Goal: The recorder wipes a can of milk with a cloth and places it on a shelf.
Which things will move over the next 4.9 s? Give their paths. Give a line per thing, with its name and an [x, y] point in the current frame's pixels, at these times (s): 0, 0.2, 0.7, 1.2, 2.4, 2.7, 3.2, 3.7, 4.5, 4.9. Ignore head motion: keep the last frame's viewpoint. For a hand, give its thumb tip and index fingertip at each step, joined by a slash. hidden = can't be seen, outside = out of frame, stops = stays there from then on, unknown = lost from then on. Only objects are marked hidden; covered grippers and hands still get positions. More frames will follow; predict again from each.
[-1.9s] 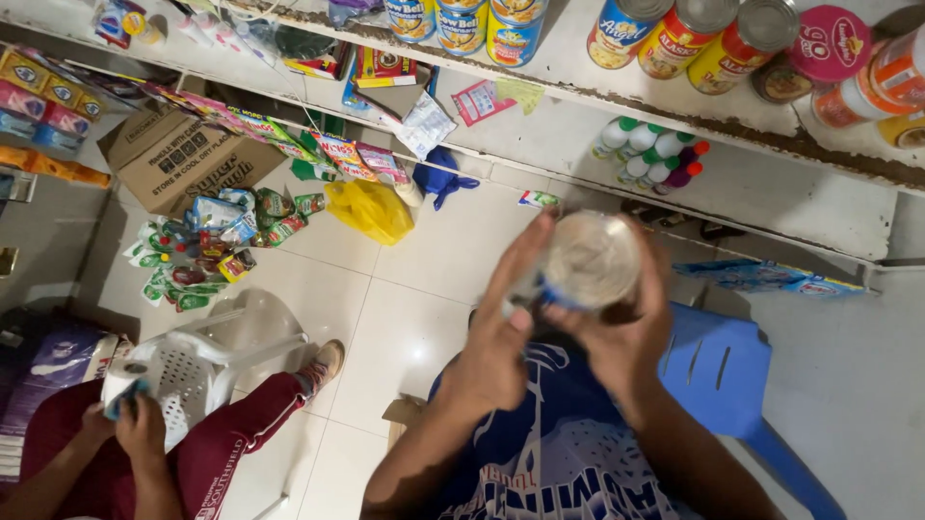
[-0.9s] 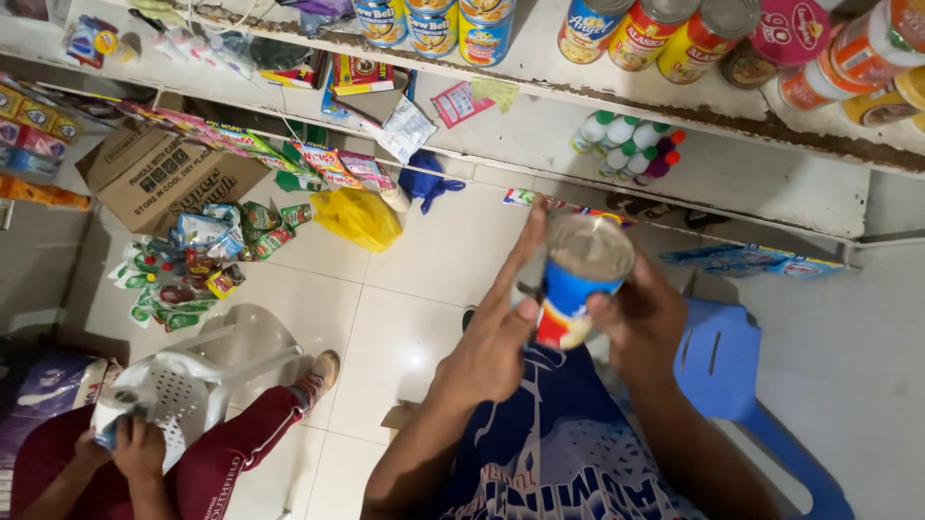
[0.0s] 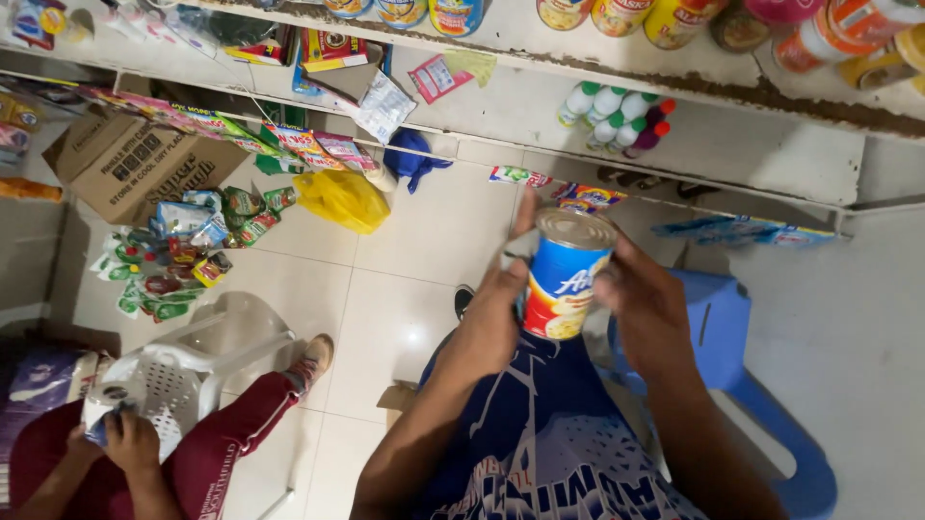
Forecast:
blue and red Angel milk can: [565, 274] [550, 269] [580, 283] [574, 285] [613, 257] [605, 273] [630, 269] [613, 271] [624, 262] [630, 252]
teal and grey cloth: [517, 260] [499, 257] [526, 249] [524, 247] [552, 252] [541, 256] [565, 263] [543, 271] [563, 272] [571, 283]
left hand: [514, 254]/[523, 186] [500, 252]/[499, 184] [543, 270]/[533, 200] [522, 262]/[522, 216] [554, 293]/[562, 192] [551, 293]/[555, 189] [553, 301]/[564, 206] [552, 302]/[559, 204] [569, 299]/[549, 204] [580, 298]/[572, 213]
right hand: [585, 277]/[606, 215] [552, 305]/[583, 213] [561, 309]/[589, 266] [558, 309]/[589, 261] [573, 309]/[635, 231] [552, 332]/[619, 255] [579, 325]/[654, 245] [574, 329]/[634, 237] [609, 290]/[661, 223] [591, 278]/[674, 214]

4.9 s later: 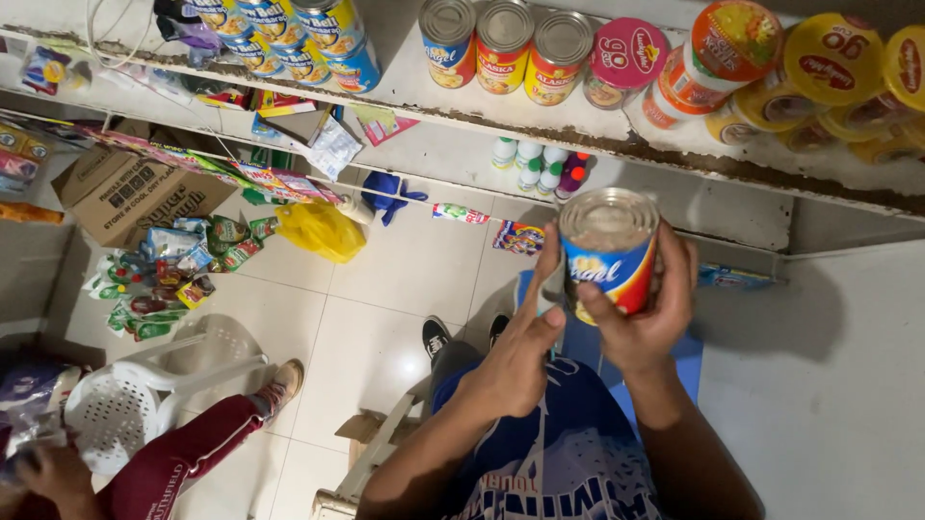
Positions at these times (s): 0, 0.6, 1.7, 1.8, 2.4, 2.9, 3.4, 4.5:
blue and red Angel milk can: [608, 254] [579, 286] [574, 264] [567, 263] [575, 269] [576, 262] [584, 262] [600, 255]
teal and grey cloth: [551, 289] [518, 274] [514, 268] [509, 270] [513, 274] [521, 281] [535, 275] [545, 286]
left hand: [558, 302]/[547, 222] [519, 289]/[517, 212] [524, 293]/[519, 223] [515, 288]/[515, 225] [522, 284]/[520, 218] [535, 288]/[521, 212] [554, 295]/[540, 206] [563, 300]/[545, 215]
right hand: [573, 282]/[647, 214] [551, 335]/[601, 254] [552, 304]/[601, 233] [545, 311]/[597, 234] [544, 314]/[587, 232] [562, 318]/[614, 235] [548, 319]/[603, 244] [555, 309]/[634, 217]

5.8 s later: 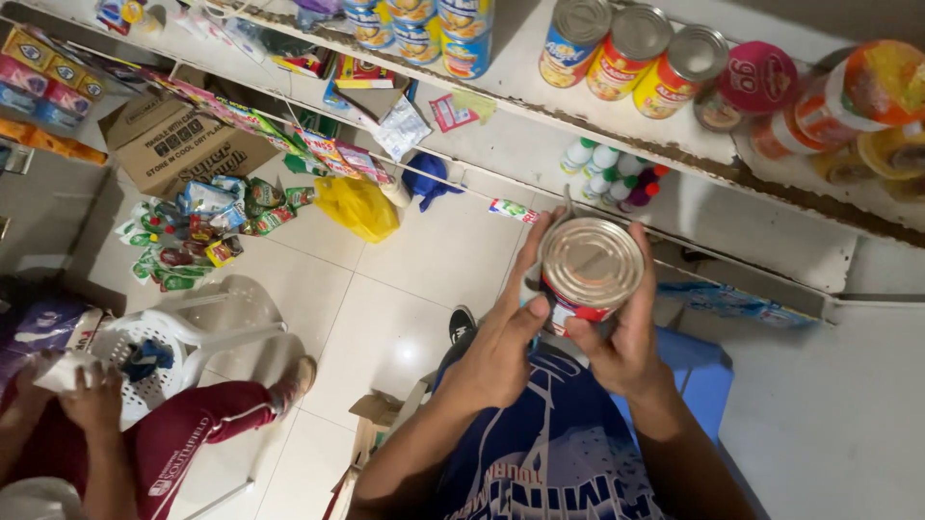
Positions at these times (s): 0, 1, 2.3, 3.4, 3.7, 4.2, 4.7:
blue and red Angel milk can: [588, 274] [594, 257] [589, 288] [563, 251] [565, 254] [561, 254] [566, 239]
teal and grey cloth: [532, 282] [538, 252] [568, 233] [504, 272] stops
left hand: [547, 296]/[549, 210] [543, 286]/[562, 216] [574, 316]/[594, 271] [514, 267]/[532, 224] [512, 270]/[527, 217] [515, 268]/[527, 211] [509, 266]/[521, 212]
right hand: [563, 321]/[632, 229] [535, 303]/[601, 227] [538, 312]/[589, 231] [574, 253]/[583, 214] [541, 269]/[589, 207] [556, 268]/[581, 206] [616, 216]/[602, 191]

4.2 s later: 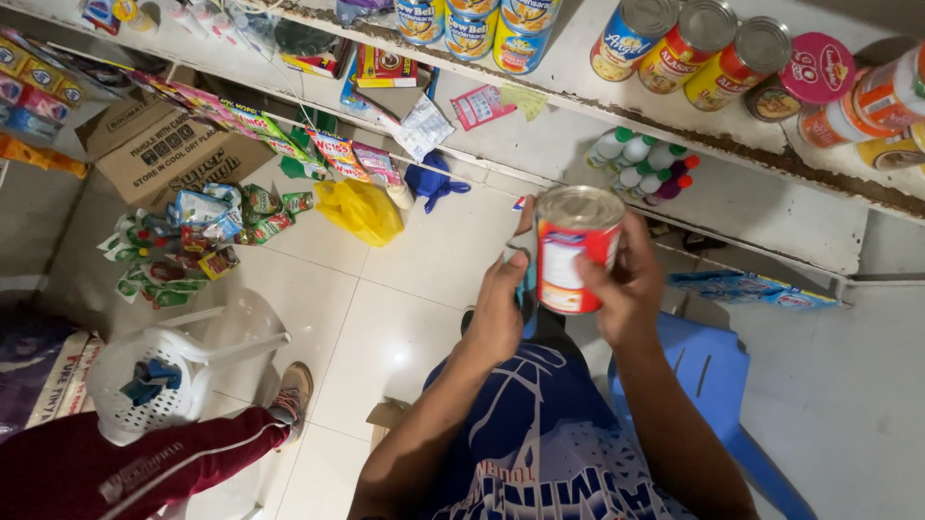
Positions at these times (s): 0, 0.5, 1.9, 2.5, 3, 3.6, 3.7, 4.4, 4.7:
blue and red Angel milk can: [575, 250] [577, 237] [727, 121] [684, 109] [679, 120] [693, 97] [697, 98] [681, 111] [672, 116]
teal and grey cloth: [522, 267] [520, 260] [567, 303] [557, 305] [550, 307] [545, 297] [545, 299] [538, 306] [529, 318]
left hand: [532, 260]/[545, 205] [527, 258]/[539, 206] [556, 296]/[587, 267] [545, 297]/[576, 268] [539, 298]/[573, 272] [533, 289]/[566, 260] [532, 290]/[564, 262] [523, 297]/[557, 272] [515, 310]/[544, 285]
right hand: [571, 262]/[597, 204] [630, 214]/[614, 192] [714, 142]/[752, 105] [677, 128]/[712, 85] [659, 150]/[699, 118] [676, 129]/[732, 86] [678, 130]/[733, 86] [664, 141]/[719, 95] [658, 140]/[704, 99]

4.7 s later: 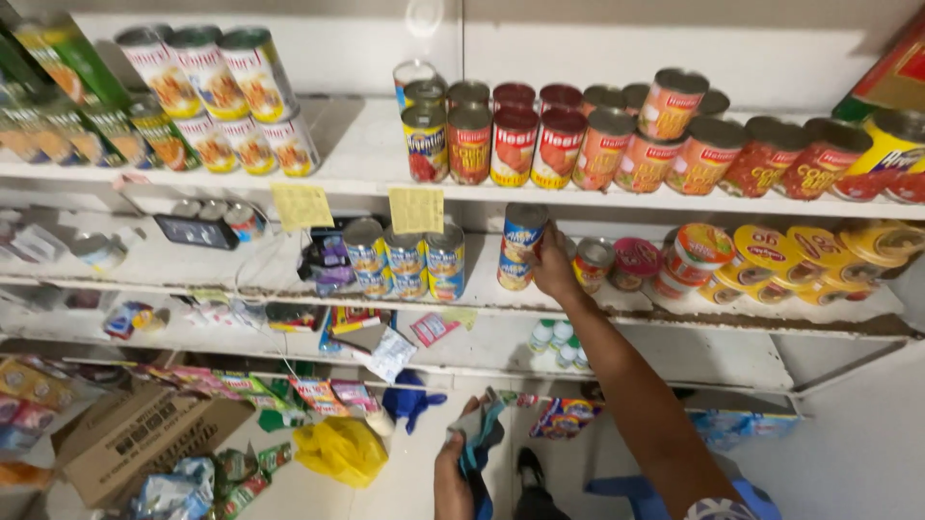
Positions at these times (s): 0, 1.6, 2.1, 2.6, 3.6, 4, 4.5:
teal and grey cloth: [478, 438] [697, 401] outside outside outside outside outside
left hand: [462, 436]/[481, 401] [681, 385]/[681, 408] outside outside outside outside outside

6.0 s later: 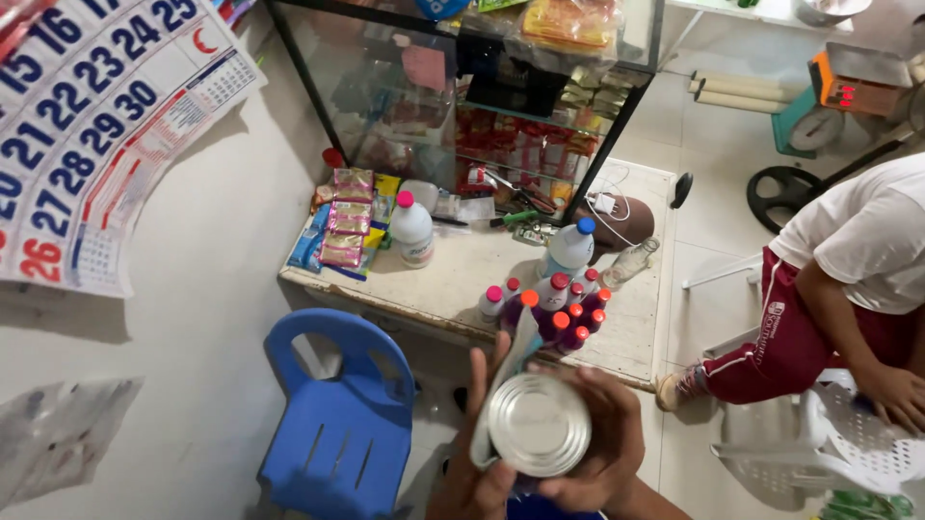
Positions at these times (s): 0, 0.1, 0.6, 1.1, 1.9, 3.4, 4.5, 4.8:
teal and grey cloth: [509, 368] [496, 372] [465, 413] [494, 352] [537, 440] [543, 406] [619, 341] [613, 346]
dark-labelled can with silver lid: [539, 426] [530, 425] [511, 427] [514, 429] [573, 377] [564, 376] [637, 300] [619, 308]
left hand: [516, 466]/[485, 357] [505, 466]/[478, 355] [482, 494]/[480, 368] [452, 455]/[468, 351] [533, 485]/[516, 380] [520, 389]/[538, 317] [625, 325]/[595, 274] [606, 320]/[583, 275]
right hand: [538, 476]/[585, 364] [529, 476]/[582, 364] [519, 462]/[571, 352] [521, 461]/[570, 349] [590, 406]/[604, 323] [579, 418]/[597, 333] [666, 326]/[643, 271] [641, 332]/[625, 281]

